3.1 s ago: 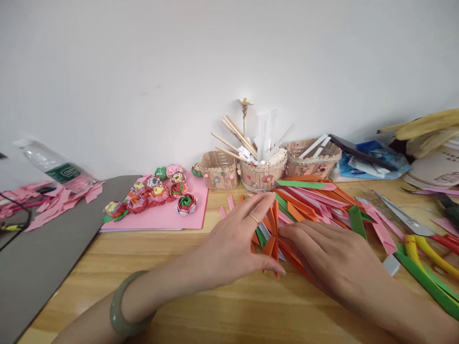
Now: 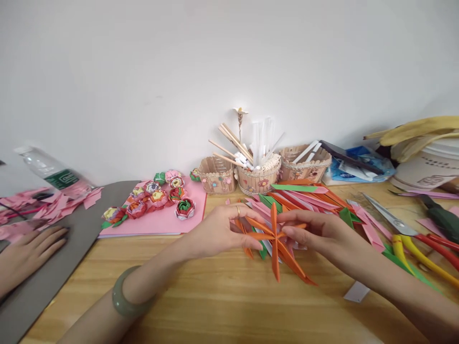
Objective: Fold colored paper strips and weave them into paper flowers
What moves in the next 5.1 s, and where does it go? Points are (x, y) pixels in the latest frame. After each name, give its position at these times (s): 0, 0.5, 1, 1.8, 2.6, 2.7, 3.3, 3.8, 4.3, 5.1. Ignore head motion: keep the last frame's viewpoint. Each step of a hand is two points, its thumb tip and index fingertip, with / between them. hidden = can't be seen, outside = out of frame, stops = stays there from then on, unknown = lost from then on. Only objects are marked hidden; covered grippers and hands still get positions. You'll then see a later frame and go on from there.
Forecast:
orange and pink folded paper flower: (275, 237) (270, 247) (272, 239) (275, 243) (274, 253) (274, 257) (272, 256) (271, 256) (271, 254) (273, 232)
left hand: (262, 246)/(267, 225) (271, 243)/(270, 225) (269, 241)/(274, 236) (270, 247)/(276, 238) (269, 257)/(276, 263) (269, 262)/(274, 269) (273, 245)/(267, 246) (265, 246)/(272, 251) (263, 239)/(266, 246) (265, 228)/(269, 229)
right hand: (281, 228)/(267, 223) (273, 237)/(260, 231) (283, 244)/(276, 238) (290, 249)/(283, 247) (295, 253)/(294, 275) (288, 256)/(292, 271) (274, 239)/(277, 251) (285, 244)/(279, 248) (281, 241)/(276, 246) (294, 239)/(284, 226)

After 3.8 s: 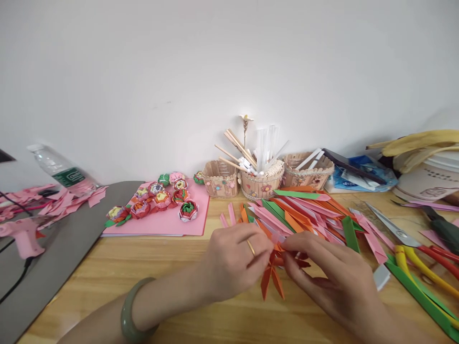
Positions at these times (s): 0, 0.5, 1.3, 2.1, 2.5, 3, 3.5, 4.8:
orange and pink folded paper flower: (274, 261) (274, 259) (276, 237) (272, 233) (269, 231) (265, 225) (281, 255) (276, 252)
left hand: (268, 250)/(275, 256) (266, 244)/(269, 250) (269, 232)/(272, 234) (261, 227)/(269, 232) (256, 225)/(264, 229) (249, 217)/(253, 218) (272, 254)/(272, 253) (279, 251)/(277, 255)
right hand: (288, 250)/(282, 254) (284, 246)/(279, 251) (297, 245)/(288, 231) (287, 236)/(282, 236) (287, 237)/(283, 236) (313, 240)/(309, 240) (283, 245)/(273, 232) (289, 249)/(287, 257)

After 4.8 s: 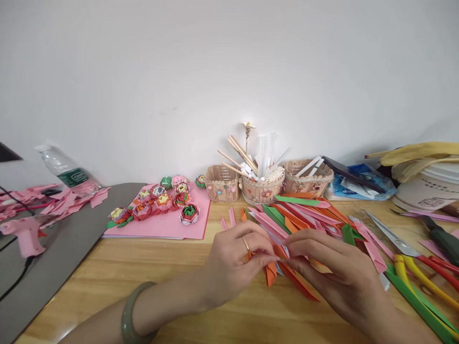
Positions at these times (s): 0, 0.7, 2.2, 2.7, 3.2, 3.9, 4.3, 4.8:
orange and pink folded paper flower: (276, 257) (278, 261) (276, 269) (278, 276) (277, 281) (276, 267) (276, 263) (275, 259)
left hand: (279, 255)/(278, 259) (281, 257)/(272, 248) (288, 268)/(278, 269) (285, 268)/(277, 260) (283, 266)/(279, 261) (269, 251)/(277, 249) (267, 250)/(266, 254) (268, 258)/(271, 262)
right hand: (289, 254)/(287, 262) (285, 256)/(283, 259) (290, 261)/(282, 271) (282, 262)/(285, 274) (283, 263)/(287, 273) (285, 255)/(278, 255) (284, 254)/(280, 254) (288, 262)/(284, 264)

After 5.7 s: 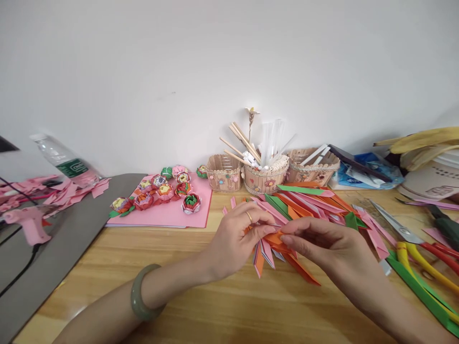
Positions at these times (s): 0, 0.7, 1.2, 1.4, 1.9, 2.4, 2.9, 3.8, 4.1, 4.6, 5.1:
orange and pink folded paper flower: (275, 241) (272, 233) (271, 231) (273, 227) (280, 241) (281, 243) (280, 242) (284, 258) (282, 267) (281, 269) (278, 263)
left hand: (273, 225)/(278, 230) (262, 221)/(265, 223) (255, 215)/(259, 217) (255, 211)/(257, 214) (267, 214)/(262, 218) (286, 242)/(280, 230) (278, 240)/(278, 237) (293, 256)/(274, 245) (290, 256)/(276, 248) (287, 251)/(279, 246) (283, 247)/(280, 249)
right hand: (280, 234)/(278, 237) (281, 236)/(281, 239) (283, 241)/(286, 245) (300, 225)/(295, 227) (287, 225)/(276, 220) (292, 240)/(281, 225) (295, 243)/(287, 236) (284, 249)/(289, 254) (286, 255)/(289, 258) (287, 247)/(288, 259) (293, 246)/(292, 254)

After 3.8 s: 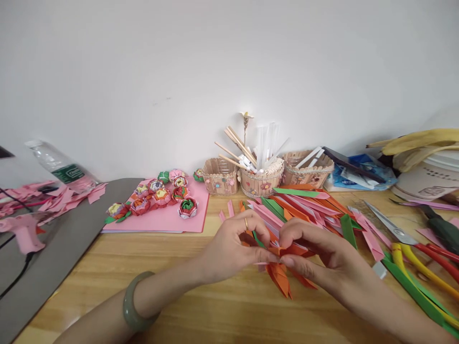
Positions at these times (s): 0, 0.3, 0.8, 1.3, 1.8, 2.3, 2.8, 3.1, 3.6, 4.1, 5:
orange and pink folded paper flower: (278, 263) (275, 271) (275, 274) (271, 268) (269, 262) (269, 259) (270, 260) (271, 259) (270, 246) (268, 239) (261, 236)
left hand: (286, 261)/(268, 249) (283, 260)/(270, 253) (280, 255)/(273, 250) (276, 251)/(274, 253) (270, 241)/(273, 248) (275, 252)/(269, 249) (272, 250)/(271, 250) (264, 248)/(269, 252) (273, 235)/(273, 236) (261, 227)/(260, 230) (249, 221)/(249, 225)
right hand: (277, 253)/(283, 258) (280, 259)/(283, 263) (280, 252)/(282, 263) (286, 250)/(286, 258) (282, 250)/(275, 253) (279, 252)/(279, 262) (282, 250)/(280, 260) (286, 253)/(284, 260) (289, 251)/(282, 243) (270, 241)/(281, 264) (262, 247)/(273, 268)

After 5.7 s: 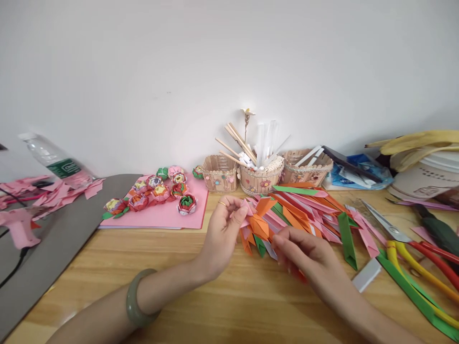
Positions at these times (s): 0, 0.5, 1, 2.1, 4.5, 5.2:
orange and pink folded paper flower: (260, 224) (266, 232) (264, 235) (263, 235) (260, 297) (260, 297)
pack of colored copy paper: hidden outside outside hidden outside (116, 244)
pink paper sheets holding finished flowers: (161, 206) (161, 206) (161, 206) (161, 206) (160, 198) (163, 194)
left hand: (247, 206)/(248, 210) (248, 207)/(250, 215) (254, 206)/(253, 218) (269, 227)/(262, 220) (140, 215)/(148, 214) (134, 208)/(143, 208)
right hand: (273, 235)/(281, 258) (315, 208)/(310, 213) (270, 224)/(259, 221) (269, 227)/(261, 218) outside/(137, 341) (144, 253)/(145, 239)

